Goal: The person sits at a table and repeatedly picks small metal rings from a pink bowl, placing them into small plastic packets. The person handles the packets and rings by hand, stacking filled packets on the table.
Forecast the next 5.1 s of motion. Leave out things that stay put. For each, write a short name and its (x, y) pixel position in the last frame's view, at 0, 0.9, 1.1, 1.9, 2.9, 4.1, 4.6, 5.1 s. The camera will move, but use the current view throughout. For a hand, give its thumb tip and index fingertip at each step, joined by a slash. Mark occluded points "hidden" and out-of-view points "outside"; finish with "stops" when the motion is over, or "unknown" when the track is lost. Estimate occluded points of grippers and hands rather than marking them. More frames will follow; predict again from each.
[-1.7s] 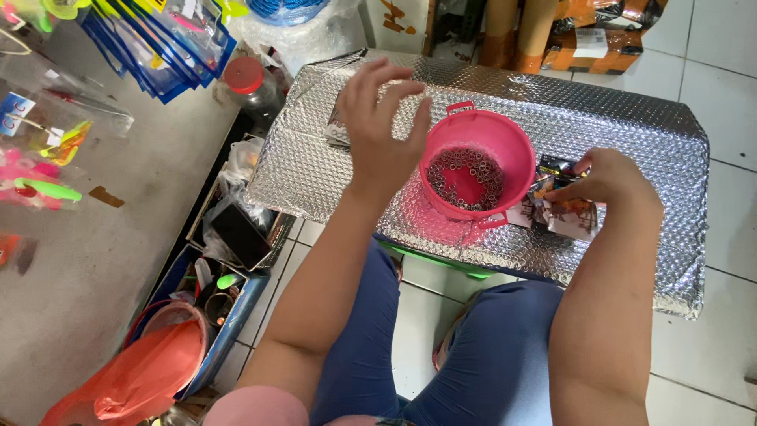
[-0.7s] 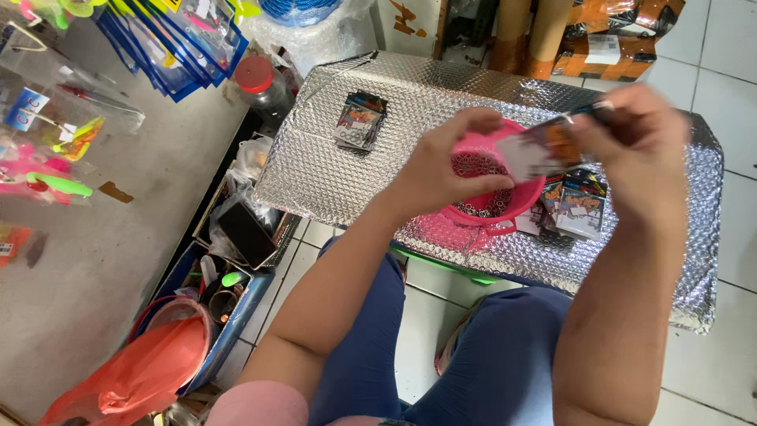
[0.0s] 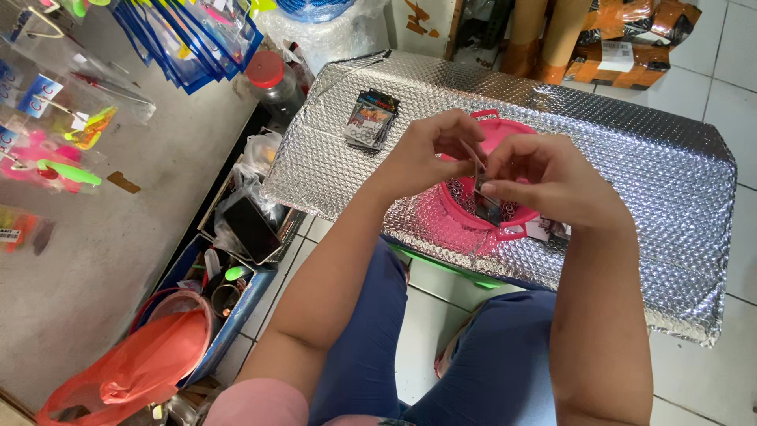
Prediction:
small printed plastic packet with black header: (483, 187) (473, 149) (475, 148) (455, 130) (460, 144) (431, 125) (473, 147) (455, 128)
left hand: (481, 170)/(481, 144) (478, 164)/(486, 112) (479, 168)/(491, 99) (478, 160)/(465, 108) (475, 174)/(468, 127) (468, 147)/(430, 105) (485, 186)/(476, 129) (489, 166)/(457, 111)
right hand: (482, 192)/(489, 186) (485, 134)/(505, 118) (487, 131)/(503, 117) (459, 196)/(466, 188) (487, 130)/(500, 113) (483, 204)/(471, 198) (493, 128)/(500, 116) (490, 134)/(492, 127)

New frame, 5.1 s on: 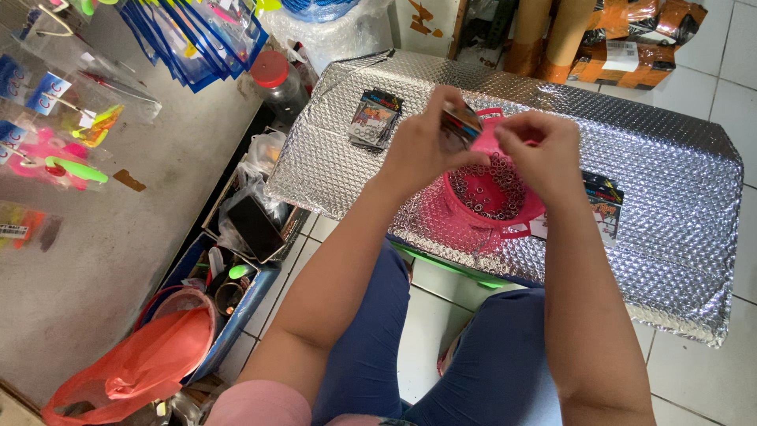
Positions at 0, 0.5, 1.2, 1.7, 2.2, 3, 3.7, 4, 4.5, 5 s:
small printed plastic packet with black header: (459, 125) (417, 110) (456, 126) (469, 142) (440, 122) (463, 138) (463, 134) (447, 121) (444, 121) (459, 134)
left hand: (493, 164)/(461, 108) (450, 118)/(411, 92) (482, 167)/(457, 113) (488, 182)/(474, 124) (478, 152)/(439, 104) (477, 177)/(466, 122) (480, 176)/(466, 123) (473, 159)/(448, 110) (471, 159)/(444, 111) (477, 173)/(461, 122)
right hand: (494, 133)/(496, 125) (490, 205)/(486, 203) (484, 137)/(485, 130) (486, 127)/(489, 121) (479, 213)/(482, 203) (496, 131)/(494, 126) (493, 129)/(491, 123) (469, 208)/(486, 196) (486, 208)/(479, 207) (493, 115)/(493, 110)

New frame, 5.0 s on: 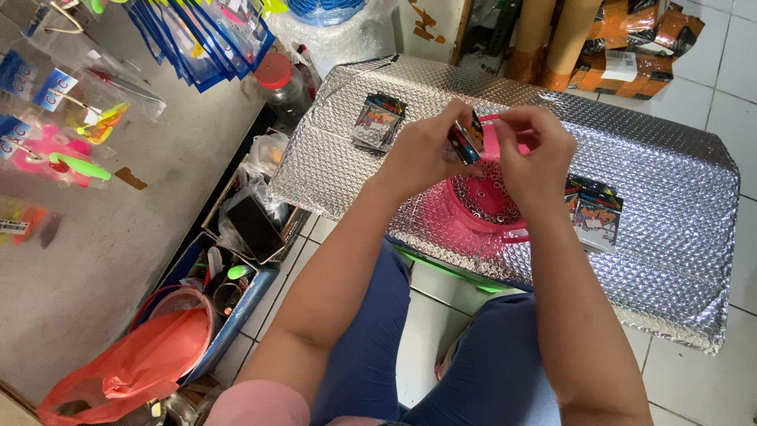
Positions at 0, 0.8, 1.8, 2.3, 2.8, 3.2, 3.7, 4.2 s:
small printed plastic packet with black header: (465, 138) (429, 109) (475, 146) (476, 150) (472, 141) (469, 139) (478, 151) (473, 150)
left hand: (482, 177)/(467, 127) (455, 113)/(430, 97) (495, 179)/(480, 131) (493, 182)/(483, 134) (491, 181)/(475, 127) (485, 178)/(469, 126) (495, 189)/(487, 131) (487, 188)/(477, 134)
right hand: (498, 121)/(499, 116) (492, 159)/(487, 164) (485, 212)/(477, 195) (493, 133)/(507, 122) (490, 149)/(493, 141) (484, 216)/(479, 196) (489, 212)/(481, 197) (505, 142)/(504, 134)

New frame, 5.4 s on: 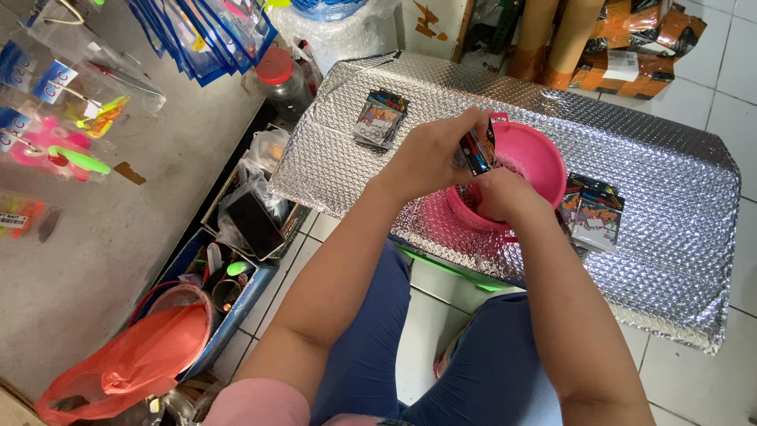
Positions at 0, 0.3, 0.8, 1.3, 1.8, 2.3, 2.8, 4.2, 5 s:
small printed plastic packet with black header: (477, 148) (474, 146) (453, 134) (437, 148) (437, 152) (429, 145) (426, 145) (445, 144) (448, 144)
left hand: (488, 184)/(481, 134) (491, 185)/(481, 129) (471, 173)/(457, 123) (445, 183)/(448, 138) (446, 186)/(447, 142) (444, 184)/(435, 141) (439, 183)/(435, 142) (443, 162)/(454, 122) (448, 160)/(448, 123)
right hand: (483, 211)/(471, 198) (481, 211)/(468, 192) (487, 208)/(480, 203) (473, 142)/(479, 132) (455, 141)/(455, 133) (472, 214)/(489, 203) (489, 214)/(485, 208) (463, 140)/(463, 131) (466, 149)/(453, 137)

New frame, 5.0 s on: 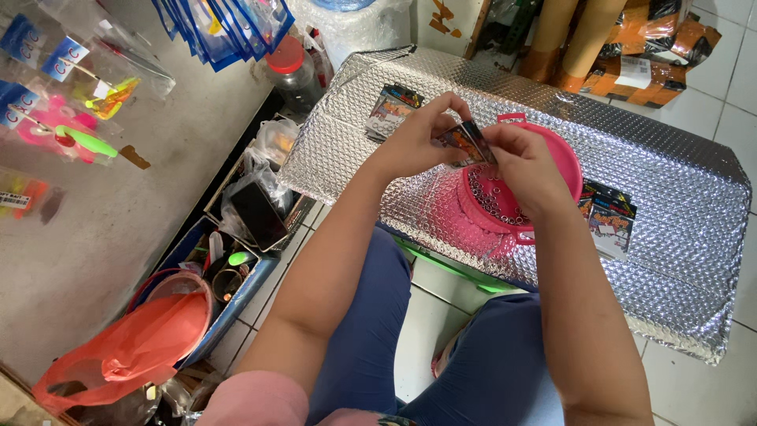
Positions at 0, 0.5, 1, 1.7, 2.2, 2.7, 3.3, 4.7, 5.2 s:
small printed plastic packet with black header: (466, 143) (486, 128) (491, 125) (490, 128) (394, 90) (396, 112) hidden (398, 108) (398, 108)
small printed plastic packet with black header: (610, 227) (610, 227) (610, 227) (610, 227) (610, 227) (610, 227) (613, 225) (494, 181) (513, 138)
left hand: (466, 160)/(468, 121) (470, 150)/(476, 130) (459, 162)/(475, 131) (471, 153)/(482, 115) (390, 90)/(391, 94) (391, 110)/(379, 102) (476, 93)/(466, 73) (516, 170)/(522, 126) (523, 186)/(534, 103)
right hand: (484, 149)/(471, 136) (495, 130)/(496, 124) (504, 127)/(507, 123) (498, 128)/(499, 122) (499, 130)/(497, 124) (498, 137)/(500, 127) (606, 218)/(652, 188) (495, 197)/(502, 180) (525, 148)/(532, 139)

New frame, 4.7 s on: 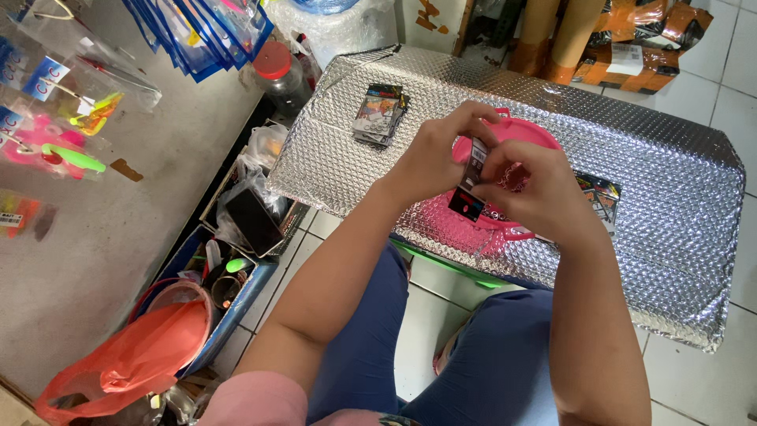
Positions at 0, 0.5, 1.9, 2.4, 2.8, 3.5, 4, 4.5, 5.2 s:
small printed plastic packet with black header: (472, 180) (488, 135) (459, 138) (450, 133) (442, 123) (439, 123) (447, 128) (441, 128) (451, 138)
left hand: (495, 167)/(497, 122) (503, 182)/(507, 99) (492, 167)/(476, 123) (483, 161)/(463, 117) (472, 152)/(454, 110) (471, 151)/(456, 106) (474, 157)/(460, 115) (469, 160)/(454, 112) (475, 173)/(464, 125)
right hand: (476, 195)/(482, 178) (504, 144)/(511, 135) (477, 212)/(487, 196) (491, 208)/(479, 204) (495, 144)/(488, 137) (480, 117)/(482, 107) (479, 208)/(477, 198) (488, 174)/(473, 166) (471, 130)/(478, 119)

